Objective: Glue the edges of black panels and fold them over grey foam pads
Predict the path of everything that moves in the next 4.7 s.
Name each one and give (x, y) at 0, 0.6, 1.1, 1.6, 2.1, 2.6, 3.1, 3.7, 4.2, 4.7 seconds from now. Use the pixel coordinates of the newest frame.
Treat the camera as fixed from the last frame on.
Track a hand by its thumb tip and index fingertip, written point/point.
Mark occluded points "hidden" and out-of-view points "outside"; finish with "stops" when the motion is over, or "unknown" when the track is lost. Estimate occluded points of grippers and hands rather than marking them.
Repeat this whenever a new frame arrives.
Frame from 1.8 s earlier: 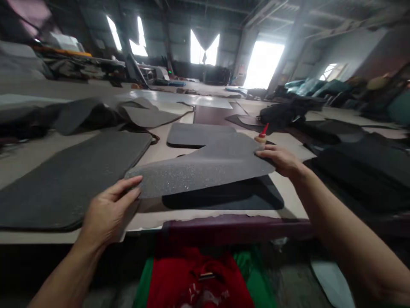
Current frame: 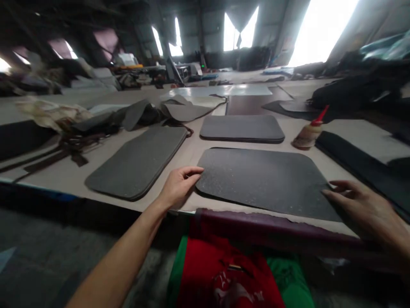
grey foam pad: (261, 180) (262, 179) (260, 176) (260, 176) (260, 176) (260, 176) (260, 176) (260, 176) (269, 191) (260, 90)
left hand: (201, 176)/(204, 171) (199, 183)/(201, 172) (199, 176)/(201, 167) (254, 200)/(261, 172) (250, 186)/(249, 164) (246, 185)/(247, 164) (246, 182)/(246, 163) (214, 178)/(214, 163) (199, 211)/(212, 198) (196, 110)/(197, 118)

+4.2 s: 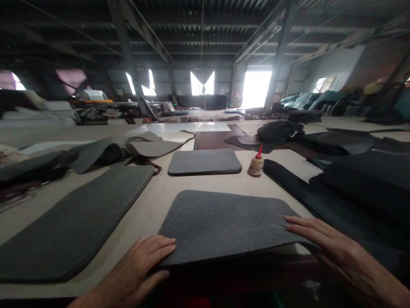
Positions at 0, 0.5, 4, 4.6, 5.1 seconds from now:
grey foam pad: (231, 227) (210, 140) (204, 161) stops
black rounded panel: (375, 175) hidden (317, 216) (222, 223) (217, 216)
left hand: (162, 271)/(177, 249) (157, 159)/(159, 163) unknown
right hand: (307, 246)/(283, 229) (255, 137)/(253, 139) (274, 245)/(261, 242) (274, 231)/(268, 225) (268, 228)/(263, 220)

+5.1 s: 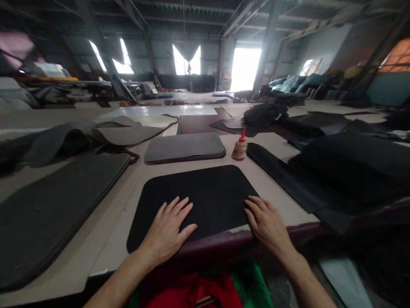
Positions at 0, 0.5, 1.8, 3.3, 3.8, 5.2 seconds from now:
glue bottle with red nozzle: (240, 148) (240, 148) (219, 158) (135, 211) (155, 172) (255, 156)
left hand: (194, 224)/(193, 205) (192, 211)/(193, 197) (209, 223)/(208, 204) (209, 221)/(208, 206) (209, 221)/(208, 206) (205, 220)/(208, 205)
right hand: (247, 208)/(243, 201) (264, 187)/(262, 183) (219, 167)/(222, 160) (152, 197)/(154, 191) (160, 165)/(163, 162) (253, 152)/(257, 151)

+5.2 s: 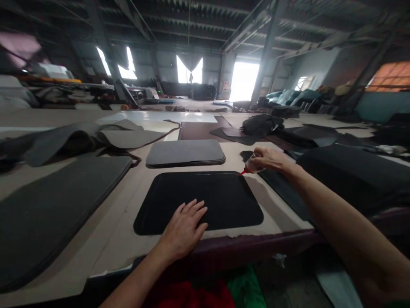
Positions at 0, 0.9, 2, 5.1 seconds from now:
glue bottle with red nozzle: (254, 164) (277, 196) (285, 219) (236, 155)
right hand: (252, 160)/(256, 159) (281, 190)/(281, 188) (292, 214)/(292, 209) (258, 169)/(261, 168)

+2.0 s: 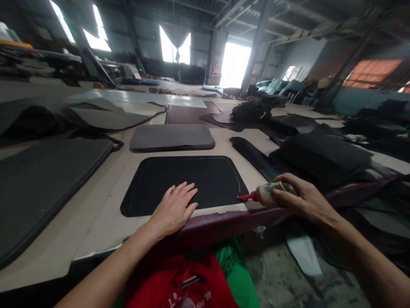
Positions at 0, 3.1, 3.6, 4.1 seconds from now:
narrow black fabric strip: (263, 163) (267, 164) (277, 156) (319, 169)
glue bottle with red nozzle: (268, 194) (225, 140) stops
right hand: (275, 190)/(274, 186) (245, 154)/(248, 154) (267, 141)/(268, 142) (290, 154)/(292, 149)

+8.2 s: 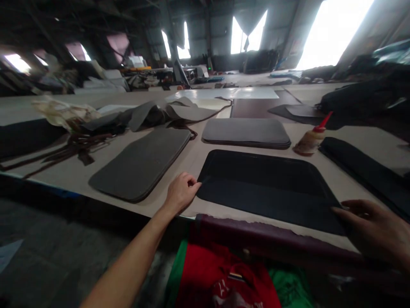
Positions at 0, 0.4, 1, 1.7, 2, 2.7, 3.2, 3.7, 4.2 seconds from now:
glue bottle with red nozzle: (311, 140) (311, 140) (311, 140) (311, 140) (311, 140) (284, 153) (238, 173) (221, 175) (219, 175)
left hand: (199, 183)/(195, 188) (190, 181)/(190, 175) (249, 219)/(256, 198) (208, 200)/(210, 189) (208, 199)/(211, 188) (209, 200)/(211, 191) (205, 194)/(203, 186) (204, 194)/(201, 178) (205, 195)/(202, 180)
right hand: (337, 207)/(345, 208) (349, 204)/(354, 206) (269, 225)/(273, 197) (349, 189)/(347, 178) (309, 147)/(329, 139) (285, 161)/(284, 153) (242, 173)/(243, 164) (226, 176)/(226, 169) (220, 172)/(223, 167)

